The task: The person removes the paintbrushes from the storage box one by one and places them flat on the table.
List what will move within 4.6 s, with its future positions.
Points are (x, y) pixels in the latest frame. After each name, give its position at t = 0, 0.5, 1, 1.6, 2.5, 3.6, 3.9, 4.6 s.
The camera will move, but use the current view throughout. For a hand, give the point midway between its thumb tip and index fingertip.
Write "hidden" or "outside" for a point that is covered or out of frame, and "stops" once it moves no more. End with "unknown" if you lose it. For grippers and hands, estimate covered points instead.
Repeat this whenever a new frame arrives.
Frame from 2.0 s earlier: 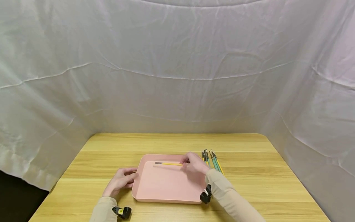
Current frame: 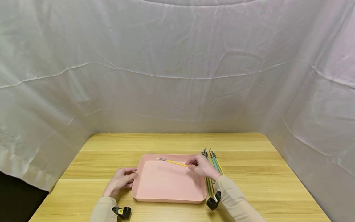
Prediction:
yellow paintbrush with white bristles: (183, 165) (185, 165) (189, 166) (191, 167) (193, 164) (216, 157) (223, 158) (222, 167)
right hand: (189, 167) (192, 167) (196, 169) (197, 170) (200, 168) (220, 162) (225, 164) (226, 172)

